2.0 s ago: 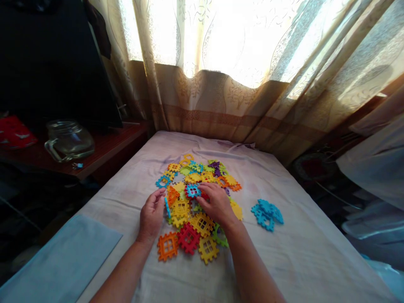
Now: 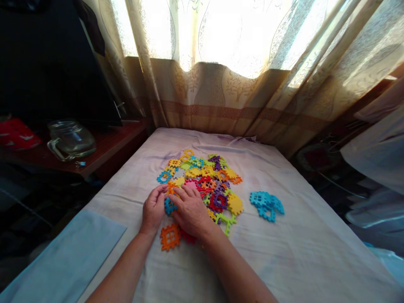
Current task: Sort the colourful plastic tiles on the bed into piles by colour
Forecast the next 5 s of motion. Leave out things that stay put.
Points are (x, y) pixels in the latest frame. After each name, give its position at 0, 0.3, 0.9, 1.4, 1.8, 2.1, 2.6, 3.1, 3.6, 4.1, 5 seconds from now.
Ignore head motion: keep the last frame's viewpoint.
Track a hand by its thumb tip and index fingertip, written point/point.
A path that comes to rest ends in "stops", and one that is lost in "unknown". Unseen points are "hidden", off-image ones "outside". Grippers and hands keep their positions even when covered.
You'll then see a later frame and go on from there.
blue window tile: (169, 205) (170, 206) (240, 179) (258, 197) (260, 193) hidden hidden hidden hidden hidden hidden
solid yellow tile: (235, 203) (235, 203) (235, 203) (235, 203) (235, 203) (235, 203) (235, 203) (236, 203) (253, 208) stops
yellow tile: hidden hidden hidden hidden hidden hidden hidden hidden (233, 201) (232, 200) (261, 200)
pile of blue tiles: (267, 205) (267, 205) (267, 205) (267, 205) (267, 205) (271, 186) (275, 194) stops
orange window tile: (170, 237) (170, 237) (170, 237) (170, 237) (170, 237) (170, 237) (170, 237) (167, 237) (167, 243) (166, 250) (166, 250)
left hand: (164, 192)/(166, 186) (164, 192)/(166, 186) (167, 192)/(166, 186) (167, 192)/(167, 186) (167, 192)/(166, 186) (166, 192)/(167, 187) (189, 213)/(193, 203) (211, 240)/(218, 226) (194, 230)/(201, 219) (171, 217)/(174, 208) (166, 215)/(168, 208)
right hand: (172, 211)/(166, 197) (171, 212)/(170, 200) (236, 183)/(243, 171) (257, 201)/(256, 188) (255, 196)/(251, 191) (260, 189)/(258, 185) (240, 200)/(237, 195) (236, 207)/(237, 197) (251, 209)/(251, 200) (237, 208)/(235, 201) (258, 203)/(260, 197)

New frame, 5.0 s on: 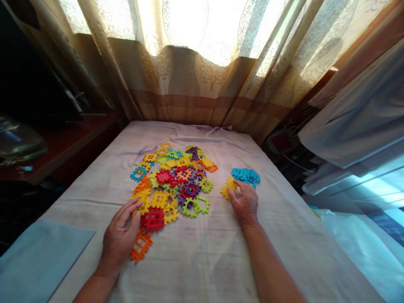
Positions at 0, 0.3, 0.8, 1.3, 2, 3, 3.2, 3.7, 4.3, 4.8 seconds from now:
yellow tile: (232, 184) (227, 188) (224, 193) (228, 199) (233, 202) hidden hidden hidden hidden hidden
yellow window tile: (170, 213) (170, 213) (170, 213) (170, 213) (169, 214) (232, 198) (233, 201) (233, 205) (233, 205) hidden
yellow window tile: (160, 199) (160, 199) (160, 199) (160, 199) (160, 199) (160, 199) (160, 199) (160, 199) (176, 201) (228, 197)
red window tile: (152, 220) (152, 220) (152, 220) (152, 220) (121, 255) (133, 248) (135, 246) (134, 240) stops
orange window tile: (140, 246) (140, 246) (140, 246) (140, 246) (127, 263) (122, 269) stops
left hand: (138, 212)/(141, 204) (136, 212)/(139, 204) (137, 209)/(140, 201) (145, 210)/(148, 200) (136, 233)/(137, 220) (132, 232)/(136, 221) (133, 233)/(138, 221) (126, 234)/(140, 220) (128, 233)/(139, 215) (129, 232)/(138, 215)
right hand: (229, 187)/(231, 181) (228, 190)/(231, 185) (223, 196)/(224, 188) (223, 200)/(222, 193) (174, 219)/(173, 215) (244, 197)/(242, 194) (243, 199)/(240, 193) (166, 223)/(162, 209) (177, 208)/(173, 201) (236, 197)/(235, 191)

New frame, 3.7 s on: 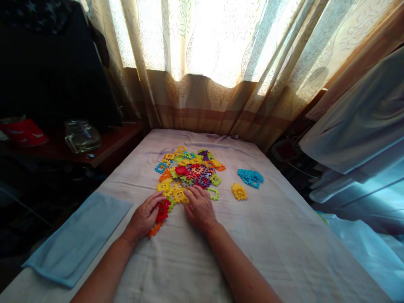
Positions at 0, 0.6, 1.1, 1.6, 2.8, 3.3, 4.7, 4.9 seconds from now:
yellow window tile: (179, 194) (191, 190) (235, 191) (237, 193) hidden hidden hidden hidden
yellow window tile: (189, 200) (189, 200) (189, 200) (189, 200) (237, 192) (235, 191) hidden hidden
yellow tile: hidden (164, 188) (164, 188) (164, 188) (164, 188) (164, 188) (224, 183) (231, 188)
right hand: (185, 203)/(182, 192) (194, 192)/(190, 187) (242, 190)/(241, 186) (207, 193)/(204, 192) (246, 191)/(250, 190) (235, 190)/(234, 186) (228, 189)/(229, 186) (234, 190)/(235, 187)

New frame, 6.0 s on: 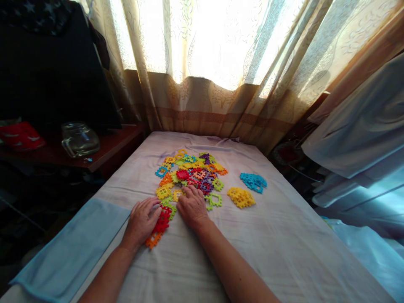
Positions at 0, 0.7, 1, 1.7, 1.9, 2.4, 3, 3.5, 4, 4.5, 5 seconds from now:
yellow window tile: (177, 195) (223, 185) (237, 194) (236, 196) hidden hidden hidden hidden hidden hidden hidden
yellow tile: (163, 194) (163, 194) (163, 194) (163, 194) (163, 194) (167, 195) (237, 194) (236, 194) (237, 195) hidden hidden
red window tile: (162, 220) (162, 220) (162, 220) (162, 220) (162, 220) (162, 220) (162, 217) (158, 210) stops
left hand: (159, 208)/(160, 203) (160, 208)/(160, 204) (160, 208)/(160, 203) (161, 209)/(162, 204) (160, 208)/(162, 204) (159, 208)/(162, 204) (165, 216)/(165, 201) (164, 209)/(159, 197) (160, 186)/(162, 184) stops
right hand: (178, 203)/(179, 201) (226, 187)/(224, 190) (244, 191)/(242, 193) (185, 198)/(181, 197) (169, 199)/(165, 192) (173, 196)/(171, 196) (245, 188)/(242, 189) (243, 186)/(239, 184) (179, 196)/(176, 198) (174, 191)/(173, 191) (166, 186)/(164, 184)

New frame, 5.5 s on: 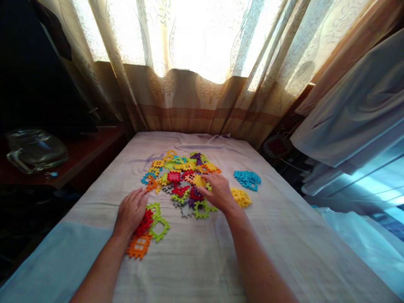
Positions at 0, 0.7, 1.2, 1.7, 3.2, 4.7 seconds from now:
solid yellow tile: (199, 181) (232, 195) (234, 195) hidden hidden hidden
yellow tile: hidden hidden hidden (162, 180) (236, 192) (232, 194)
red window tile: (144, 223) (144, 223) (144, 223) (144, 223) (142, 220) (149, 208)
solid red tile: (174, 178) (174, 178) (174, 177) hidden (164, 203) (164, 203)
left hand: (144, 197)/(147, 193) (147, 198)/(150, 195) (140, 194)/(146, 192) (138, 193)/(144, 191) (149, 217)/(145, 198) (159, 212)/(153, 193)
right hand: (198, 187)/(200, 178) (237, 188)/(239, 185) (176, 187)/(177, 175) (157, 199)/(160, 197) (235, 193)/(234, 186) (165, 184)/(157, 177)

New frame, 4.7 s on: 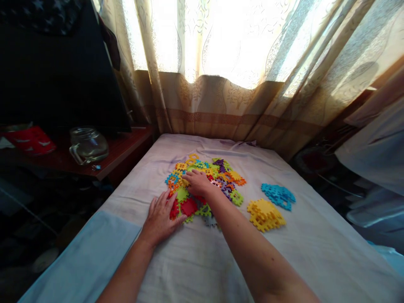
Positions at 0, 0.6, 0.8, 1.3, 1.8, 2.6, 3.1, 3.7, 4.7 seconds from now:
solid yellow tile: (185, 181) (209, 183) (242, 193) (251, 201) (259, 208) hidden hidden hidden hidden
pile of blue tiles: (278, 196) (278, 196) (278, 196) (278, 196) (277, 193) (262, 173) (260, 166) (266, 168) (266, 168)
left hand: (183, 215)/(177, 195) (181, 212)/(176, 195) (179, 210)/(176, 194) (176, 207)/(173, 195) (175, 207)/(172, 196) (168, 212)/(170, 198) (171, 212)/(173, 197) (175, 208)/(174, 197) (177, 207)/(175, 196)
right hand: (189, 187)/(181, 179) (211, 189)/(213, 180) (244, 198)/(245, 192) (244, 207)/(245, 203) (280, 199)/(285, 186) (256, 178)/(263, 170) (256, 169)/(263, 163) (201, 177)/(202, 176) (217, 199)/(216, 188)

